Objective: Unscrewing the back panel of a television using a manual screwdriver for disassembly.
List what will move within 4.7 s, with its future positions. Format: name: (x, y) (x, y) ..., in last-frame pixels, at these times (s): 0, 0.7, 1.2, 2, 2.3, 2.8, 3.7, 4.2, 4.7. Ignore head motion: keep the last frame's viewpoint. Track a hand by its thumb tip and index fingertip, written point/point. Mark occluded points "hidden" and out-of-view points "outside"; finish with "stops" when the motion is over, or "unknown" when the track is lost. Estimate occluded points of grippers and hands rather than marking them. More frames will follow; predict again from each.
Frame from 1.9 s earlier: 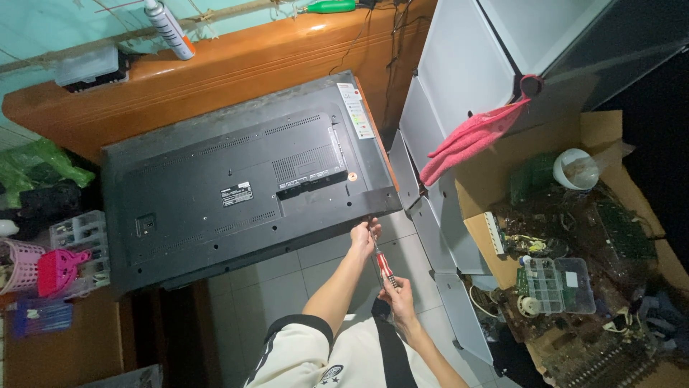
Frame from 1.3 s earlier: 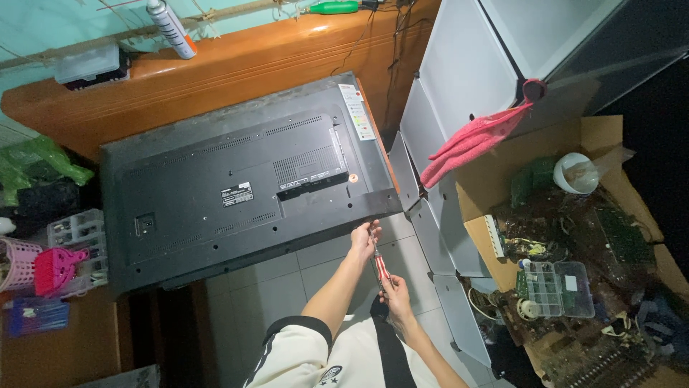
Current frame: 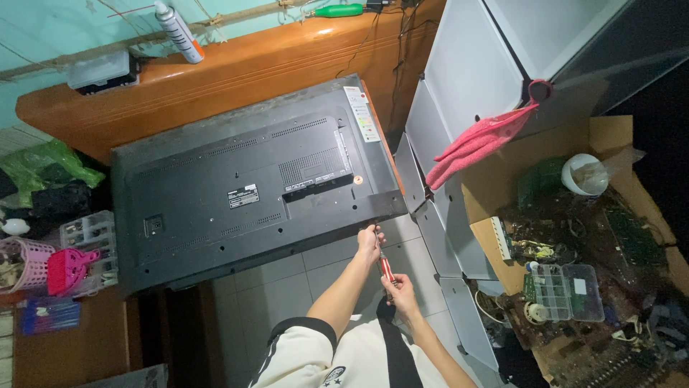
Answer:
right hand: (382, 277)/(387, 276) (388, 281)/(395, 280) (391, 277)/(390, 286) (383, 278)/(388, 279) (390, 276)/(380, 284) (401, 274)/(389, 280) (385, 274)/(397, 281) stops

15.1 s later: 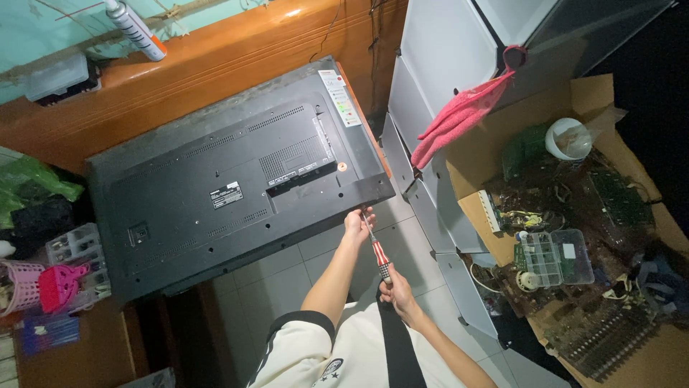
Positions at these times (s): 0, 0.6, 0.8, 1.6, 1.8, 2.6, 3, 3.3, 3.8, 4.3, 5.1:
red and white handled screwdriver: (379, 252) (378, 253) (375, 254) (382, 251) (381, 250) (376, 246) (381, 246) (372, 251) (348, 258) (304, 259) (265, 221)
left hand: (360, 211)/(368, 207) (362, 210)/(369, 208) (362, 211)/(369, 208) (363, 210)/(369, 208) (364, 209)/(369, 207) (365, 212)/(372, 209) (366, 212)/(375, 211) (365, 213)/(371, 214) (323, 205)/(338, 215) (246, 215)/(249, 232) (229, 209)/(234, 222)
right hand: (389, 264)/(378, 271) (387, 260)/(377, 277) (384, 259)/(373, 283) (385, 254)/(377, 263) (383, 252)/(376, 263) (376, 247)/(375, 258) (378, 243)/(379, 261) (362, 255)/(366, 266) (342, 273)/(351, 278) (299, 277)/(307, 282) (258, 238)/(266, 244)

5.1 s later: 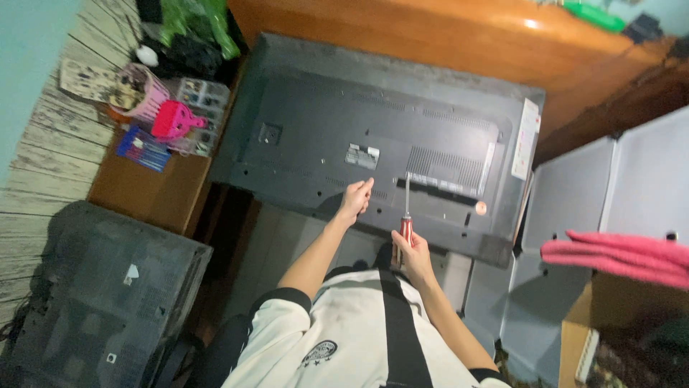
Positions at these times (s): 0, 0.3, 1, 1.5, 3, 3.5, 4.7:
red and white handled screwdriver: (407, 223) (408, 198) (374, 153) (356, 152) (245, 195) (233, 224) (211, 251)
left hand: (372, 180)/(368, 194) (363, 161)/(369, 164) (371, 126)/(367, 124) (348, 100)/(349, 104) (243, 142)/(245, 142) (237, 171)/(239, 174) (178, 211)/(176, 216)
right hand: (391, 233)/(393, 243) (394, 210)/(397, 221) (359, 160)/(359, 171) (351, 160)/(346, 170) (240, 200)/(237, 213) (230, 229)/(226, 242) (206, 253)/(205, 262)

